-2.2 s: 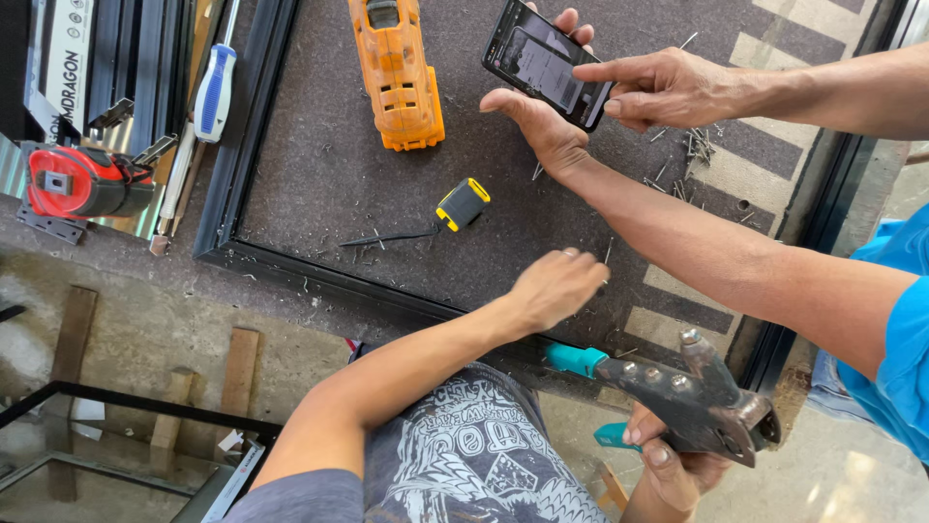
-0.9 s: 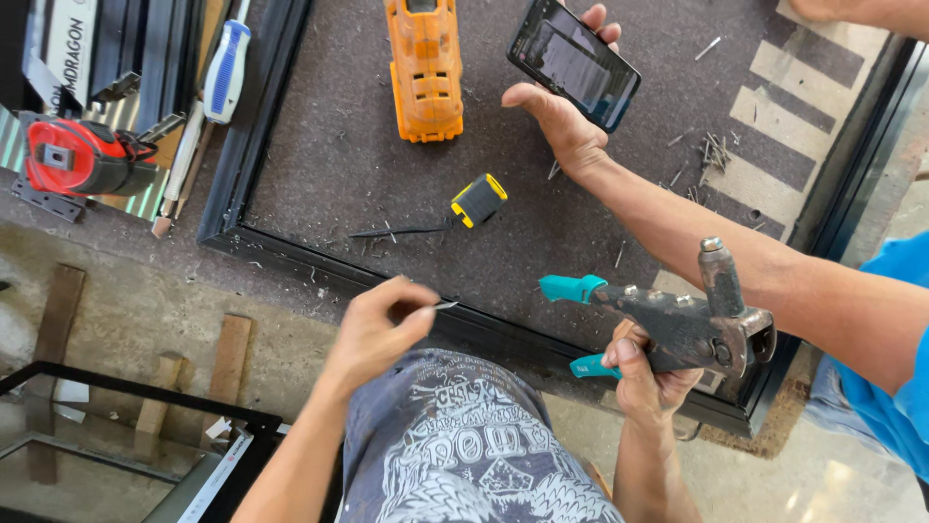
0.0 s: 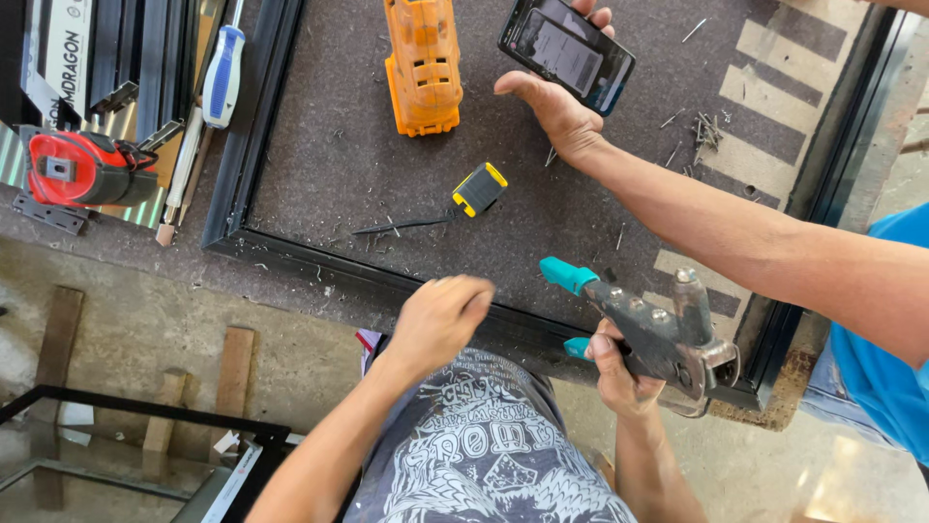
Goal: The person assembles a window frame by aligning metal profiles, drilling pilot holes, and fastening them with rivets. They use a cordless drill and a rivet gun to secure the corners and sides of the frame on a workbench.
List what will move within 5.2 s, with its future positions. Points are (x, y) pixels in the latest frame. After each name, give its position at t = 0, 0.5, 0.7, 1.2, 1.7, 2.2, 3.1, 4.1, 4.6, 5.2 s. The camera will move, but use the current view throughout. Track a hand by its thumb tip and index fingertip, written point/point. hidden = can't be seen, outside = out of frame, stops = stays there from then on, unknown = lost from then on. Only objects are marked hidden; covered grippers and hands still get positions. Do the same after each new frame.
rivet gun with teal handles: (650, 331) (688, 385) (683, 379) (687, 367) (687, 370) (676, 352) (400, 298) (326, 214) (261, 224) (475, 205)
bunch of metal rivets: (707, 132) (707, 132) (707, 132) (718, 127) (663, 220) (608, 213) stops
left hand: (482, 303)/(484, 293) (643, 258)/(685, 230) (712, 221)/(741, 177) (733, 184)/(733, 148) (663, 240)/(656, 242) (603, 220)/(615, 202) (351, 184)/(373, 174) (287, 137)/(319, 142) (249, 154)/(277, 162) (264, 187)/(281, 178)
right hand: (601, 336)/(607, 333) (630, 370)/(627, 364) (639, 372)/(642, 365) (645, 383)/(647, 387) (639, 381)/(638, 371) (621, 345)/(638, 325) (453, 317)/(454, 252) (380, 302)/(414, 201) (327, 276)/(346, 198) (477, 254)/(535, 233)

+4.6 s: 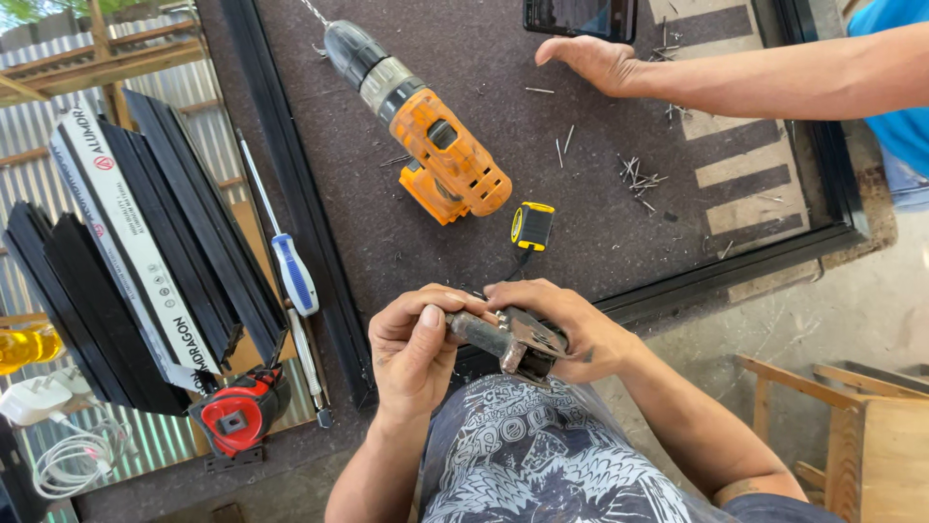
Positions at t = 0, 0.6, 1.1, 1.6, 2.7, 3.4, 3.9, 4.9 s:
rivet gun with teal handles: (520, 340) (588, 231) (564, 187) (569, 176) stops
black and yellow tape measure: (533, 225) (533, 225) (533, 225) (517, 232) (519, 235) (521, 238) (439, 114) (484, 128)
left hand: (435, 313)/(458, 303) (393, 349)/(398, 334) (407, 344)/(407, 328) (419, 337)/(430, 337) (436, 463)/(432, 430) (437, 454)/(433, 423) (449, 446)/(435, 408) (448, 380)/(426, 345)
right hand: (518, 367)/(496, 298) (590, 270)/(614, 224) (541, 234)/(576, 174) (495, 261)/(512, 196) (497, 251)/(526, 195) (493, 260)/(535, 200) (453, 158)/(417, 94) (574, 298)/(585, 280)

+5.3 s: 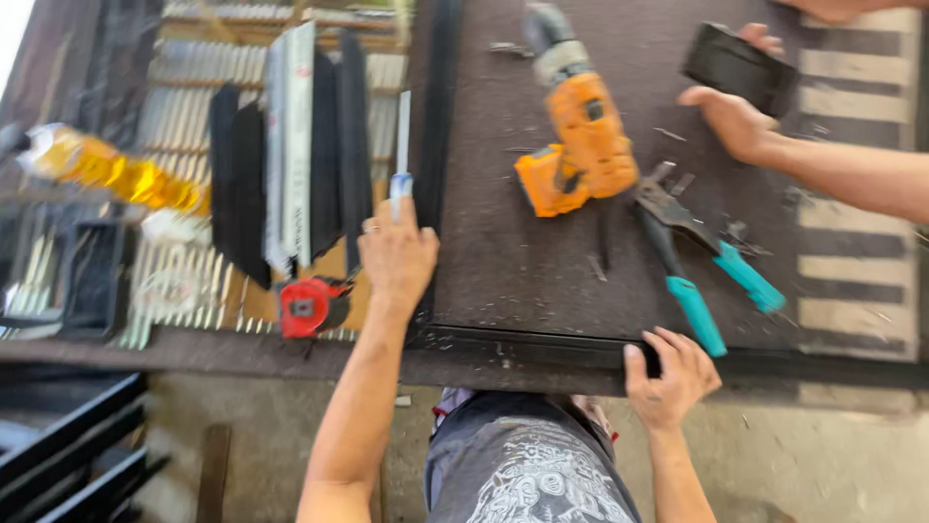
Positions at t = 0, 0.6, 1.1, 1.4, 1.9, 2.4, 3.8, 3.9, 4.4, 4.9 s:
blue and white screwdriver: (401, 193) (380, 187) (290, 200) (294, 214) stops
black metal window frame: (639, 357) (639, 357) (639, 357) (639, 357) (639, 357) (639, 357) (625, 357) (628, 355) (639, 361) (655, 392)
left hand: (426, 232)/(404, 201) (381, 214)/(366, 184) (296, 219)/(283, 207) (382, 255)/(371, 232) (503, 348)/(487, 316) (510, 347)/(489, 331) (467, 330)/(458, 323) (469, 330)/(459, 318) (731, 359)/(743, 345) (879, 251)/(881, 250)
right hand: (628, 349)/(646, 337) (619, 353)/(635, 343) (618, 358)/(631, 348) (624, 364)/(642, 351) (838, 436)/(881, 435) (870, 418)/outside (886, 408)/outside (887, 411)/outside (870, 418)/(917, 390) (872, 430)/(918, 405)

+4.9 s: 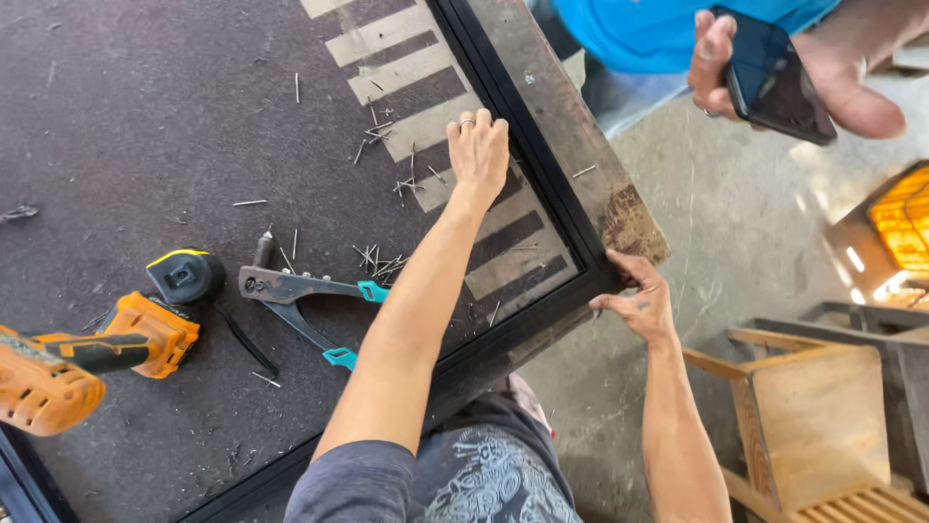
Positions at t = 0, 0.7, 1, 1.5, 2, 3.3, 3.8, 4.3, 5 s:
black metal window frame: (443, 370) (419, 384) (423, 419) (428, 401) (429, 396) (335, 439) (333, 430) (323, 437) (398, 384)
left hand: (495, 131)/(497, 128) (483, 168)/(487, 167) (562, 302)/(559, 231) (574, 297)/(570, 218) (582, 296)/(574, 220) (568, 294)/(570, 231) (564, 302)/(573, 234) (565, 297)/(578, 239) (574, 298)/(552, 222)
right hand: (591, 293)/(609, 244) (590, 286)/(609, 234) (586, 291)/(607, 245) (586, 289)/(603, 251) (586, 287)/(606, 253) (583, 280)/(597, 255) (581, 284)/(591, 254) (576, 286)/(588, 261) (582, 284)/(589, 245)

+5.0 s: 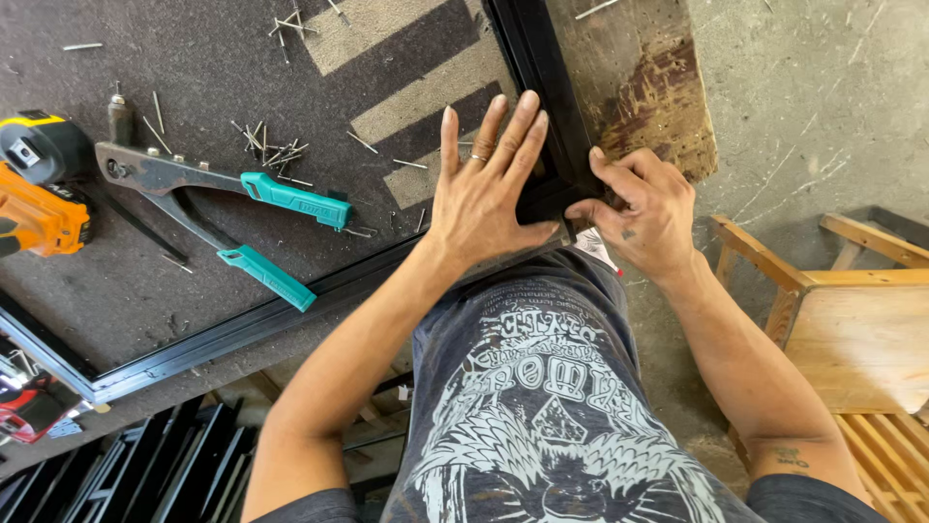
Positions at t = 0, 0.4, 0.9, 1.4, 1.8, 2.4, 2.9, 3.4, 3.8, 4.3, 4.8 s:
orange cordless drill: (29, 218) (29, 218) (29, 218) (29, 218) (29, 218) (29, 218) (29, 218) (29, 218) (29, 218) (29, 218) outside
black metal window frame: (334, 286) (326, 296) (327, 300) (334, 301) (331, 302) (333, 303) (334, 292) (285, 336) (303, 310) (346, 311) (328, 303)
left hand: (549, 228)/(537, 110) (552, 225)/(554, 117) (552, 221)/(555, 124) (562, 219)/(554, 125) (557, 221)/(565, 130) (547, 213)/(559, 130) (552, 211)/(563, 121) (545, 227)/(559, 139) (551, 213)/(567, 123) (513, 246)/(527, 175) (544, 216)/(560, 142)
right hand: (564, 213)/(588, 156) (567, 199)/(583, 151) (559, 207)/(568, 145) (565, 191)/(568, 150) (567, 202)/(568, 153) (571, 190)/(572, 146) (570, 191)/(572, 145) (579, 205)/(575, 160) (597, 192)/(590, 140) (209, 331)/(132, 284) outside

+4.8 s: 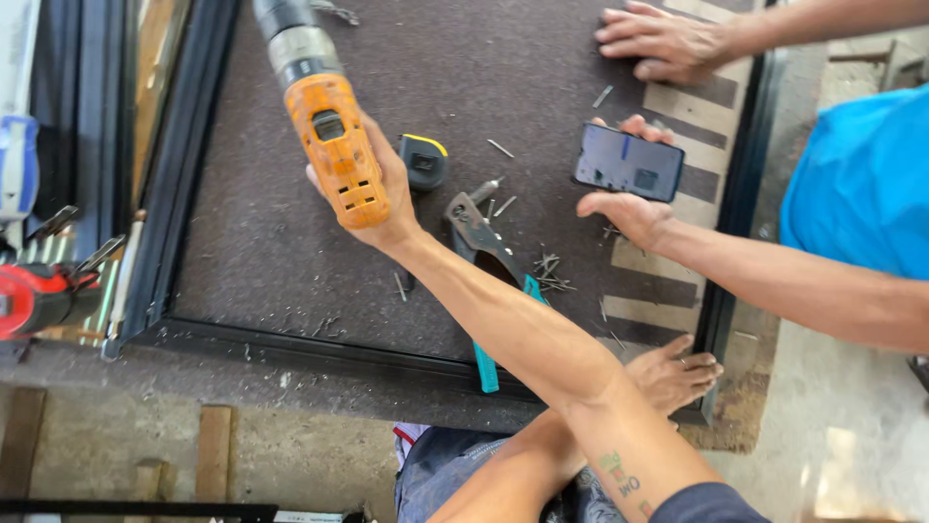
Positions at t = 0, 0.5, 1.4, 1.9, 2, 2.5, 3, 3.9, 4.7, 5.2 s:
orange cordless drill: (328, 131) (681, 410) (777, 504) (773, 498) (773, 497) (771, 489) (750, 490) (744, 476) (757, 471) (768, 466)
black metal window frame: (406, 370) (419, 350) (502, 360) (502, 362) (501, 361) (494, 359) (482, 356) (467, 362) (479, 362) (480, 369)
left hand: (671, 412)/(708, 376) (684, 405)/(719, 372) (657, 401)/(689, 357) (659, 397)/(689, 356) (656, 397)/(688, 356) (654, 398)/(685, 355) (651, 390)/(679, 353) (646, 395)/(676, 348) (647, 399)/(675, 356) (650, 406)/(681, 359)
right hand: (312, 177)/(337, 108) (683, 422)/(691, 364) (791, 522)/(813, 504) (784, 513)/(803, 486) (781, 508)/(803, 485) (785, 501)/(795, 480) (779, 502)/(771, 454) (764, 490)/(757, 446) (774, 483)/(774, 443) (784, 480)/(786, 448)

